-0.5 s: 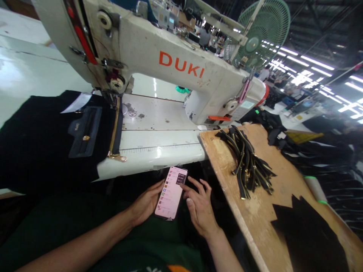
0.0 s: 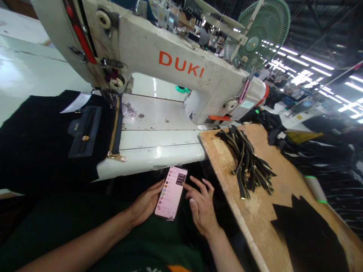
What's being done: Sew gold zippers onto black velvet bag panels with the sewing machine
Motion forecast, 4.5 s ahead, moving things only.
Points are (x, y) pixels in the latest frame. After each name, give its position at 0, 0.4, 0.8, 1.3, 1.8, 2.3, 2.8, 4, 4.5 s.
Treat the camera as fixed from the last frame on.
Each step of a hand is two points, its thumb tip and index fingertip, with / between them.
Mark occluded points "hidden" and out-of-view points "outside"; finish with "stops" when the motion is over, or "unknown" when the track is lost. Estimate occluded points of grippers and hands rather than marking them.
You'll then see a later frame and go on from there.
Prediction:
right hand: (191, 198)/(184, 200) (198, 196)/(190, 198) (198, 195)/(191, 197) (198, 194)/(190, 196) (170, 235)/(169, 231) (156, 250)/(162, 241) (164, 241)/(166, 236) (169, 226)/(169, 224) (172, 224)/(170, 221)

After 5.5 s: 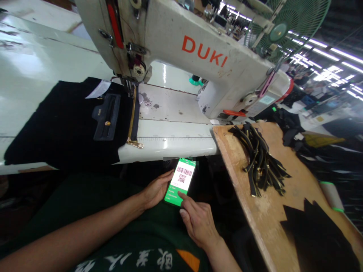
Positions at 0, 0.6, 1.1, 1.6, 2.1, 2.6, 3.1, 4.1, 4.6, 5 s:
right hand: (181, 211)/(179, 208) (181, 210)/(179, 209) (180, 209)/(179, 208) (180, 209)/(179, 209) (179, 209)/(178, 207) (180, 208)/(178, 207) (177, 219)/(177, 219) (180, 177)/(181, 175) (188, 193)/(186, 190) (180, 176)/(180, 175)

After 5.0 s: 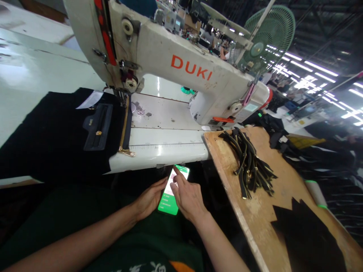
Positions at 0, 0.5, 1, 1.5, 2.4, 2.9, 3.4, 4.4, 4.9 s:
right hand: (173, 183)/(174, 182) (194, 203)/(188, 204) (191, 193)/(188, 193) (195, 192)/(191, 192) (190, 197)/(186, 199) (190, 200)/(186, 201) (196, 202)/(190, 204) (175, 220)/(176, 221) (175, 217)/(176, 218)

